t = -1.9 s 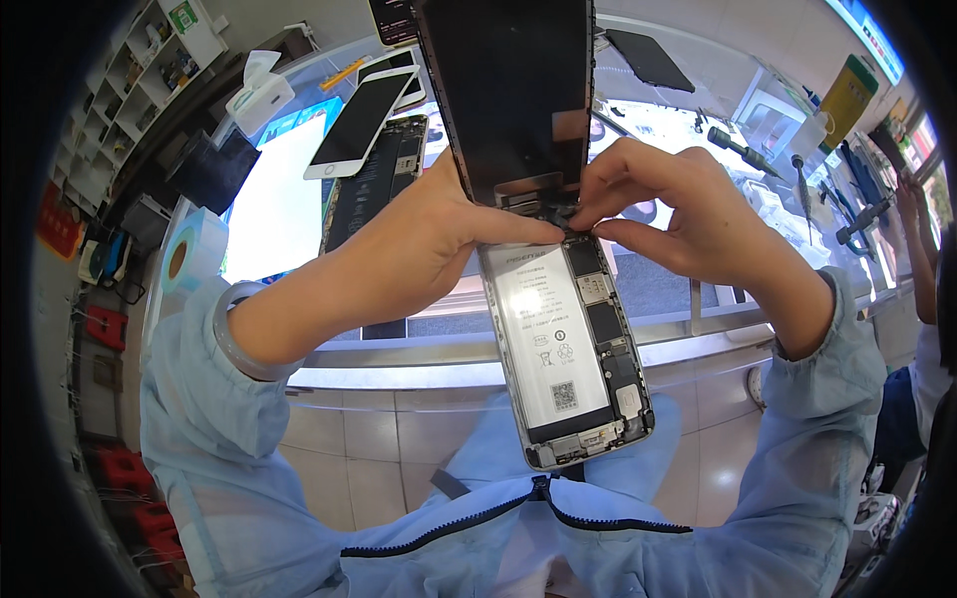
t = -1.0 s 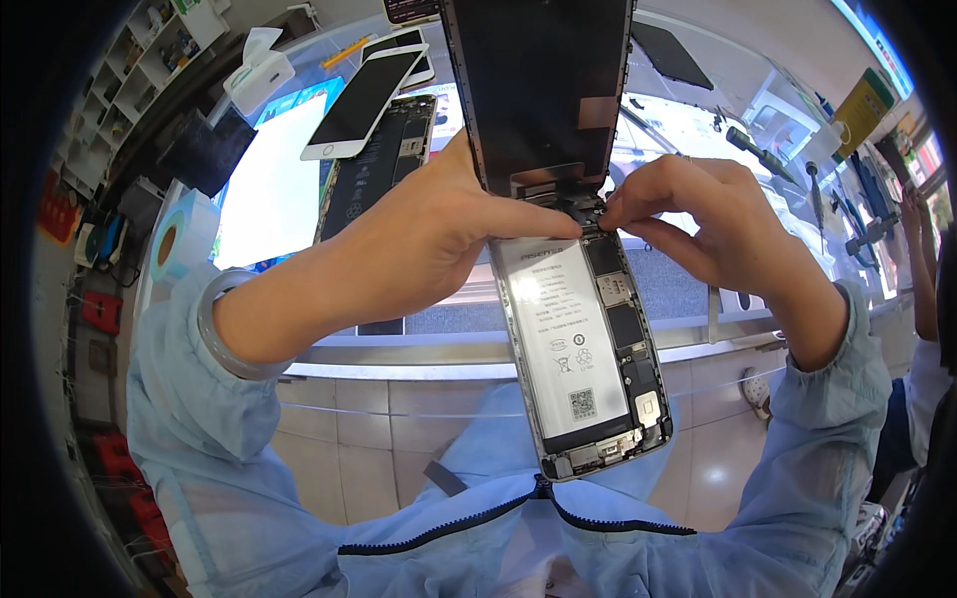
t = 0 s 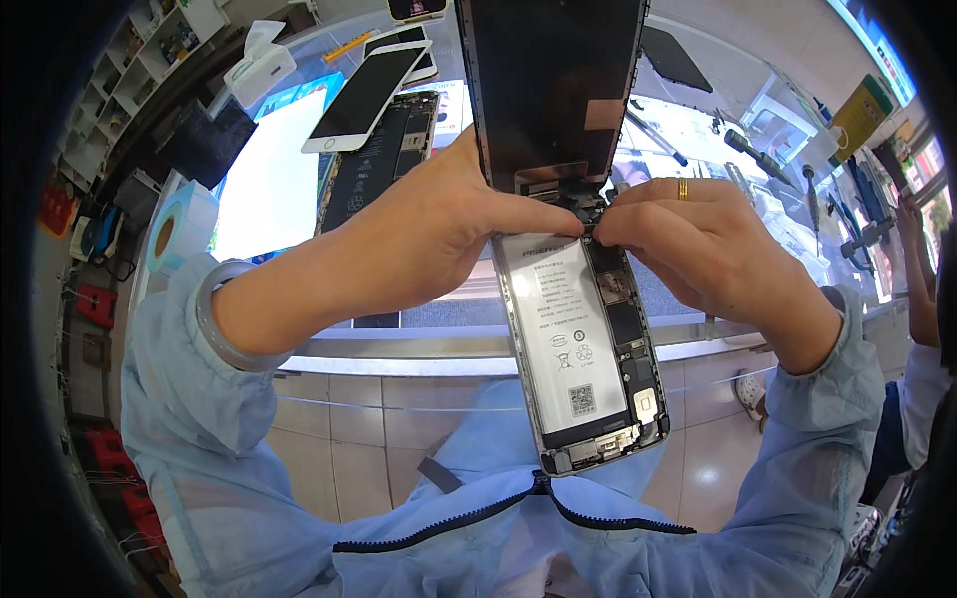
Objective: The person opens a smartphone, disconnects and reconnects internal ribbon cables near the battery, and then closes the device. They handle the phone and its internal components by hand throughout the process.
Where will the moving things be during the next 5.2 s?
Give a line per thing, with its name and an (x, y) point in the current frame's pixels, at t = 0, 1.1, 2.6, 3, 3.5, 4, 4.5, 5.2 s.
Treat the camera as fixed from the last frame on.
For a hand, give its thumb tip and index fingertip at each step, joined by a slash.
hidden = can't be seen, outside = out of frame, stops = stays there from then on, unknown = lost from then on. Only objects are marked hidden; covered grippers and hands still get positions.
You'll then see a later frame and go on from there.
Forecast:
black smartphone display panel: (550, 82) (573, 78) (576, 78) (572, 74) (569, 69) (559, 61) (577, 74) (578, 81)
left hand: (510, 231)/(601, 231) (531, 239)/(590, 235) (515, 228)/(585, 236) (503, 221)/(583, 237) (500, 211)/(571, 223) (563, 235)/(654, 230) (554, 256)/(602, 233) (546, 268)/(600, 229)
right hand: (626, 249)/(620, 235) (632, 243)/(616, 227) (629, 245)/(631, 232) (614, 230)/(623, 204) (632, 162)/(611, 120) (636, 164)/(621, 145) (634, 199)/(618, 182) (624, 205)/(612, 180)

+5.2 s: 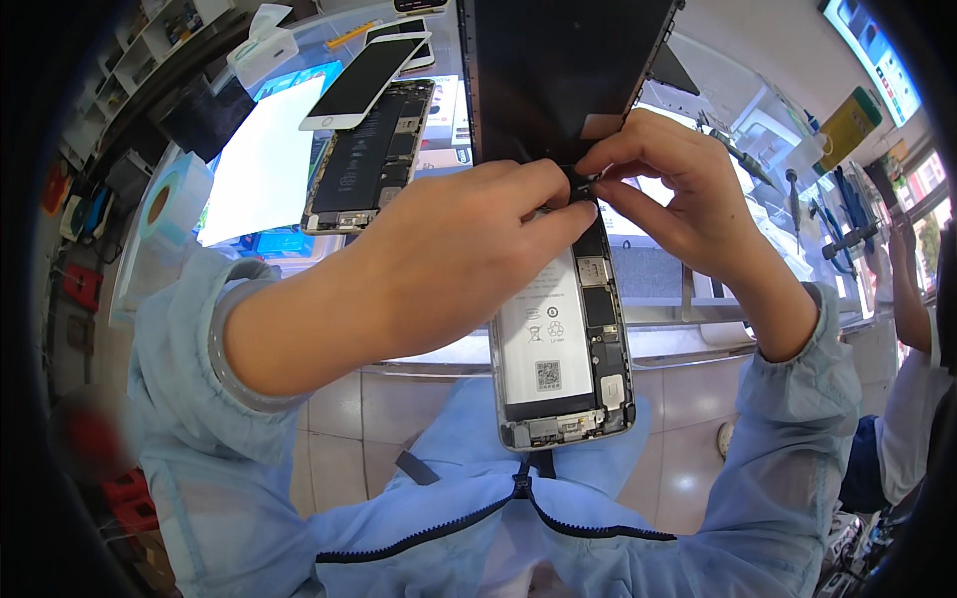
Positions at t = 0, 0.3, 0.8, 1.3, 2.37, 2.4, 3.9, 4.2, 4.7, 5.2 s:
black smartphone display panel: (562, 72) (542, 77) (574, 83) (566, 83) (567, 81) (567, 81) (549, 77) stops
left hand: (524, 246)/(578, 210) (518, 239)/(576, 204) (528, 233)/(566, 211) (522, 237)/(570, 211) (523, 243)/(560, 214) (523, 243)/(559, 214) (505, 244)/(566, 222) (507, 245)/(563, 219) (517, 243)/(559, 213) (515, 245)/(555, 213)
right hand: (602, 190)/(591, 164) (603, 187)/(586, 164) (606, 181)/(595, 167) (608, 194)/(595, 156) (598, 207)/(591, 155) stops

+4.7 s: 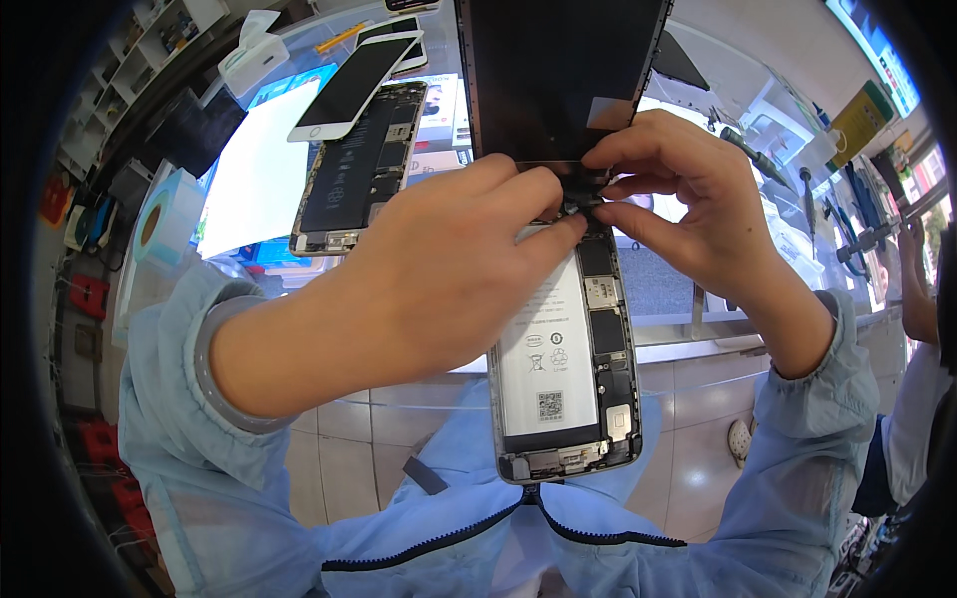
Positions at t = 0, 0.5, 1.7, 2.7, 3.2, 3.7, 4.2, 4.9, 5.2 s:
black smartphone display panel: (556, 75) (554, 73) (554, 71) (550, 72) (550, 70) (541, 73) (527, 71) stops
left hand: (519, 258)/(564, 224) (517, 260)/(559, 225) (521, 263)/(557, 233) (517, 264)/(557, 229) (521, 265)/(558, 228) (519, 262)/(560, 226) (500, 261)/(566, 225) stops

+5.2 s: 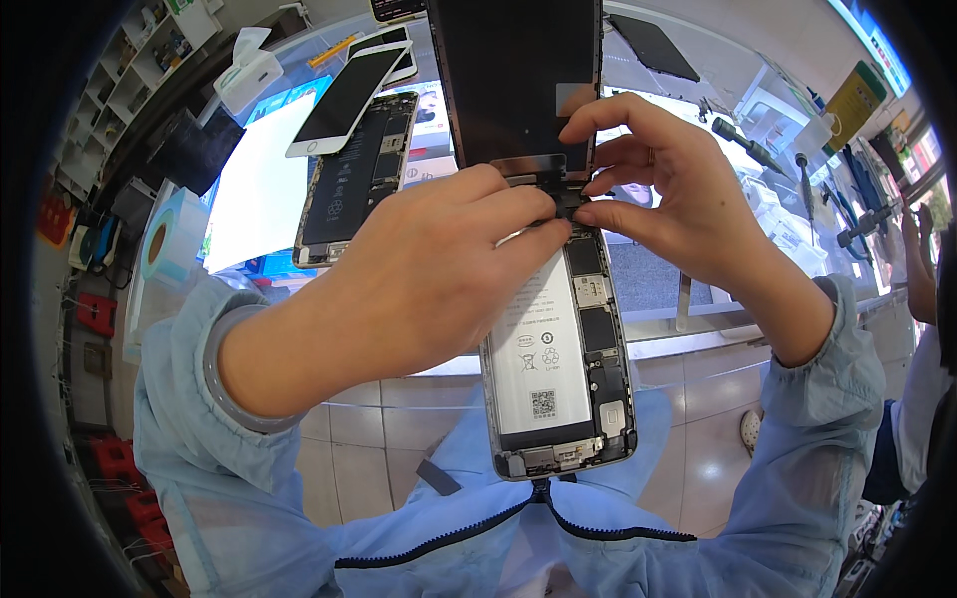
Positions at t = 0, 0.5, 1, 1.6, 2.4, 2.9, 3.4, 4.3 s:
black smartphone display panel: (517, 78) (527, 76) (534, 67) (568, 79) (593, 80) (600, 79) (606, 75) (595, 74)
left hand: (498, 264)/(559, 227) (530, 248)/(547, 230) (474, 178)/(439, 100) (497, 179)/(527, 142) (507, 178)/(540, 141) (514, 175)/(546, 140) (508, 182)/(538, 146) (506, 182)/(541, 141)
right hand: (583, 211)/(574, 140) (593, 184)/(581, 142) (591, 181)/(582, 152) (626, 227)/(619, 212) (623, 237)/(603, 222) (619, 242)/(606, 226) (611, 243)/(606, 223) (631, 259)/(599, 228)

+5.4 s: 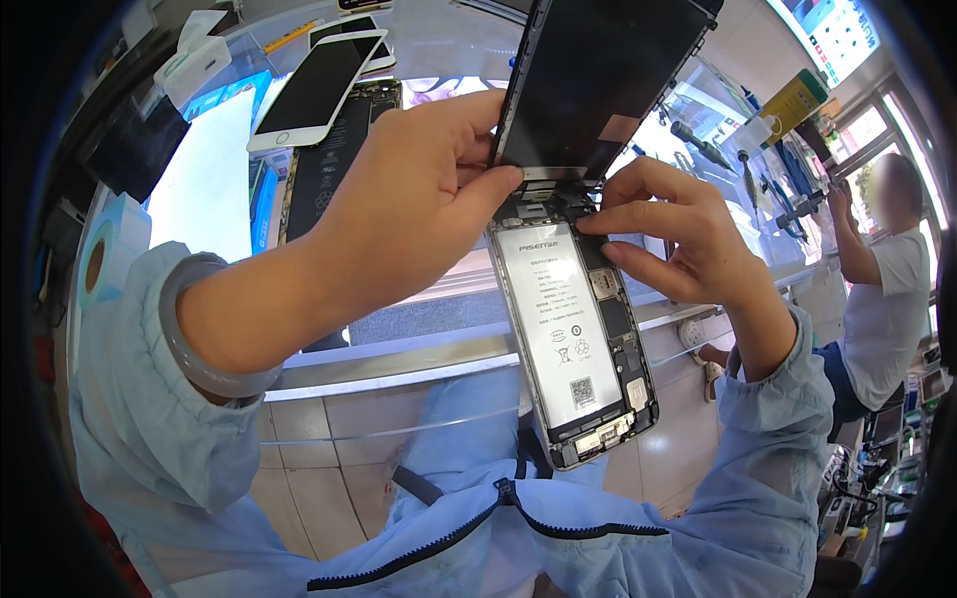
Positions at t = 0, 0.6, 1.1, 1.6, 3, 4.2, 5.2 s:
right hand: (615, 250)/(592, 226) (605, 253)/(594, 236) (611, 249)/(593, 233) (606, 243)/(591, 227) (601, 247)/(592, 228) (598, 236)/(595, 224) (608, 243)/(603, 226)

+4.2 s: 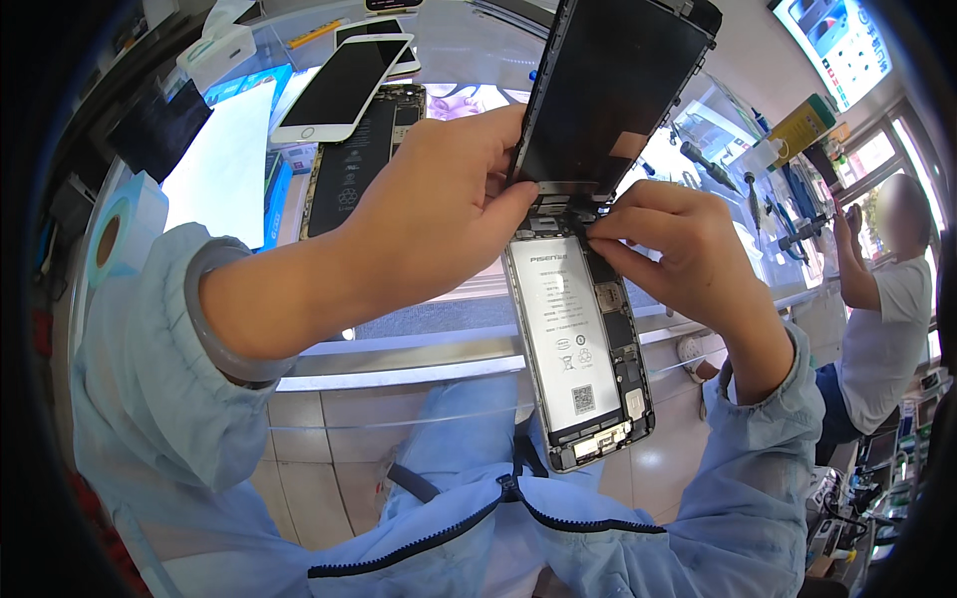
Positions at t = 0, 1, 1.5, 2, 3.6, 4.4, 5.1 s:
black smartphone display panel: (606, 97) (612, 102) (615, 101) (597, 94) (582, 106) (605, 107) (568, 98)
left hand: (527, 192)/(550, 163) (521, 186)/(546, 159) (519, 187)/(549, 139) (515, 199)/(616, 169) (491, 217)/(579, 248) (485, 220)/(576, 240) (499, 212)/(567, 200)
right hand: (605, 248)/(603, 237) (615, 255)/(611, 239) (621, 264)/(606, 242) (614, 264)/(601, 242) (624, 256)/(611, 244) (612, 252)/(608, 238) (609, 245)/(607, 233)

